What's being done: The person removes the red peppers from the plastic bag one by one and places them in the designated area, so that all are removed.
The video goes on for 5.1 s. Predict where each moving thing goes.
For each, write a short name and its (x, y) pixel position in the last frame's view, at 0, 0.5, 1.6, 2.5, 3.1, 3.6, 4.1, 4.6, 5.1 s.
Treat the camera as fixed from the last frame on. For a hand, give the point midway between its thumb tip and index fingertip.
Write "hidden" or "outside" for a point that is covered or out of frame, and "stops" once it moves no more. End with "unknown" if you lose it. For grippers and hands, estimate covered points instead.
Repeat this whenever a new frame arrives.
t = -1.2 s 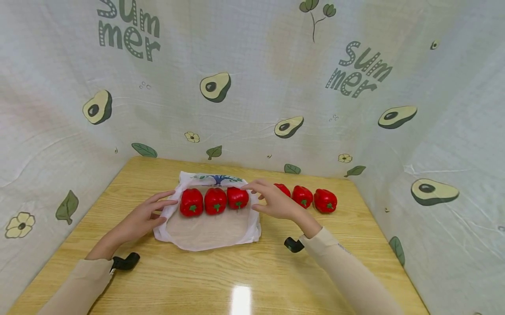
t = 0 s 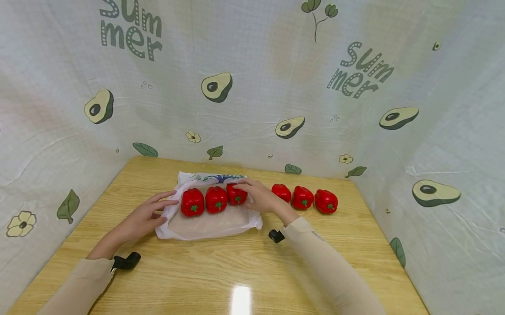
red bell pepper: (237, 194) (236, 193) (235, 193) (238, 200) (259, 208) (278, 216) (287, 220) stops
right hand: (239, 198) (238, 197) (236, 196) (240, 202) (263, 211) (282, 220) (290, 223) stops

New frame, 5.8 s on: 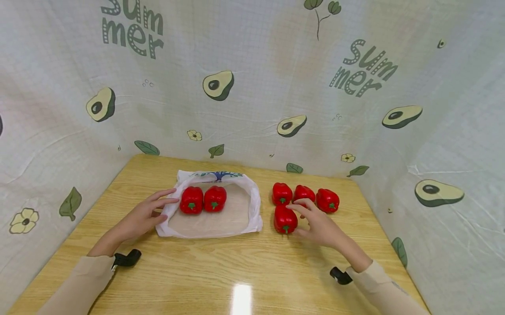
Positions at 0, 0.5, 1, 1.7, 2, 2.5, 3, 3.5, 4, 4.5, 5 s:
red bell pepper: (215, 199) (215, 199) (215, 199) (215, 199) (215, 199) (215, 200) (216, 201) (223, 202) (235, 204) (259, 212) (288, 217)
right hand: (293, 222) (279, 208) (247, 201) (220, 199) (215, 200) (213, 201) (214, 200) (223, 202) (237, 205) (262, 214) (292, 222)

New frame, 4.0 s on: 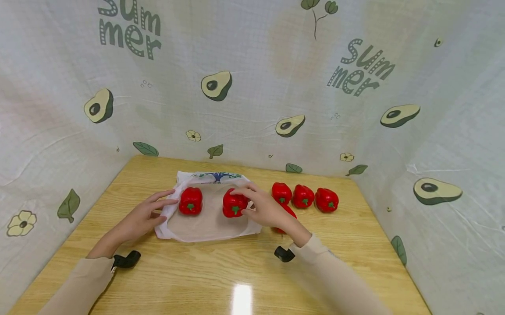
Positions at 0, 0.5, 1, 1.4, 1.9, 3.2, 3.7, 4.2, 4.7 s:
red bell pepper: (234, 204) (258, 212) (287, 217) (305, 213) (315, 214) (312, 221) stops
right hand: (236, 205) (261, 214) (291, 221) (311, 218) (323, 218) (319, 224) (319, 225) (324, 221) (300, 210)

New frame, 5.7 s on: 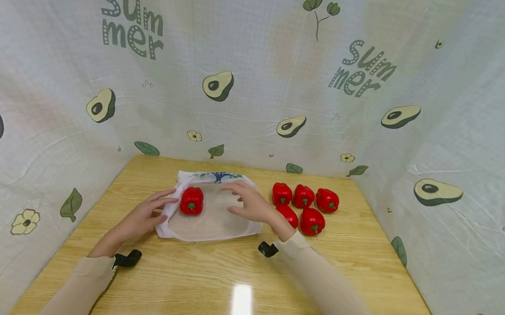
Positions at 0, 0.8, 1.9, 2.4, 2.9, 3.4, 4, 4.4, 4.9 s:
red bell pepper: (192, 200) (192, 200) (192, 203) (200, 204) (214, 203) (235, 204) (269, 205) (290, 205) (322, 206)
right hand: (223, 200) (192, 199) (190, 203) (198, 205) (215, 205) (237, 207) (272, 211) (295, 210) (328, 213)

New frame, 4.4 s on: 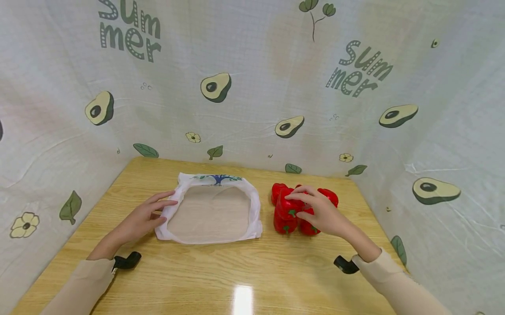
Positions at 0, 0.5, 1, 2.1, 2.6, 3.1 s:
red bell pepper: (289, 205) (320, 206) (341, 212) (338, 226) stops
right hand: (294, 210) (326, 212) (349, 216) (344, 230) stops

